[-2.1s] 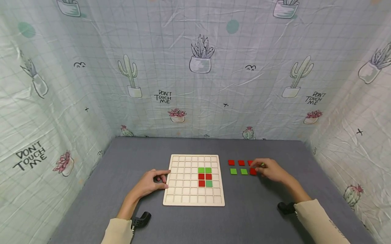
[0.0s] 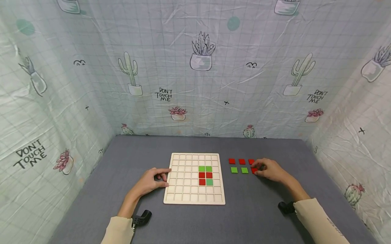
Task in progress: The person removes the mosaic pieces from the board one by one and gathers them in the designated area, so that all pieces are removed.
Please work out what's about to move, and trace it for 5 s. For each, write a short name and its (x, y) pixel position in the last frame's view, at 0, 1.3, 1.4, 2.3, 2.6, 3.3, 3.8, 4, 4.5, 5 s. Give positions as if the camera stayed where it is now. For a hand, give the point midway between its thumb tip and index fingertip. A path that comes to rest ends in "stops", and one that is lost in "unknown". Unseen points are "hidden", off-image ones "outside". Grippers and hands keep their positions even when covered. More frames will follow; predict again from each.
right hand: (252, 172) (238, 165) (233, 165) (201, 168) (200, 170) (198, 169) (199, 170) (198, 170) (199, 167) (200, 166)

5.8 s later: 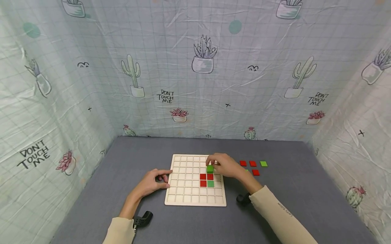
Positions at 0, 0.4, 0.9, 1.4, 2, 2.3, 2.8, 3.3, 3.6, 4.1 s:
green square mosaic tile: (210, 169) (227, 166) (250, 164) (264, 169) (267, 172) stops
right hand: (209, 166) (226, 164) (249, 162) (263, 166) (266, 170) (265, 171) stops

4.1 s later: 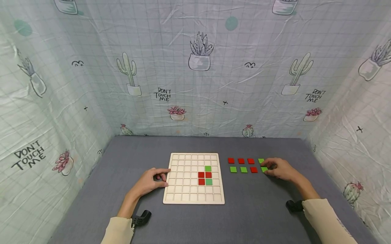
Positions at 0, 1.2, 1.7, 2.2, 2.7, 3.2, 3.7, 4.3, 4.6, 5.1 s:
green square mosaic tile: (208, 169) (208, 169) (208, 169) (207, 169) (207, 169) (207, 168) (208, 169) (219, 168) (233, 174) (236, 179)
right hand: (262, 170) (216, 165) (206, 168) (206, 169) (206, 169) (207, 167) (206, 167) (218, 165) (231, 172) (235, 177)

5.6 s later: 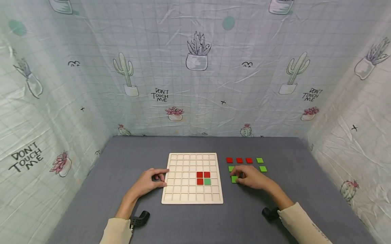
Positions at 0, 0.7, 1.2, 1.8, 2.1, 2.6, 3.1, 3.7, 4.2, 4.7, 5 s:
right hand: (232, 179) (232, 179) (232, 181) (232, 181) (231, 179) (218, 175) (204, 171) (197, 174) stops

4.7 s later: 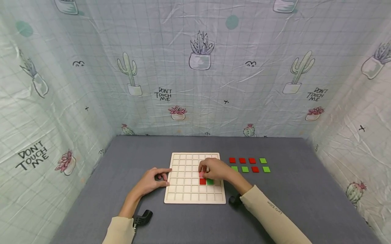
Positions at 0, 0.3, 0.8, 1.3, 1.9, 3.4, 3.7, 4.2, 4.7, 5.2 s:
red square mosaic tile: (202, 174) (202, 174) (202, 174) (202, 174) (214, 172) (248, 179) stops
right hand: (200, 175) (200, 175) (201, 173) (200, 173) (213, 171) (247, 177) (246, 179) stops

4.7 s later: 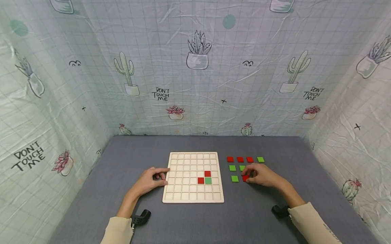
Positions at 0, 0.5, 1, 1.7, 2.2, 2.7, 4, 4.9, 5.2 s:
right hand: (243, 179) (243, 180) (242, 176) (213, 172) (206, 175) (206, 175) (206, 173) (206, 172) (211, 170)

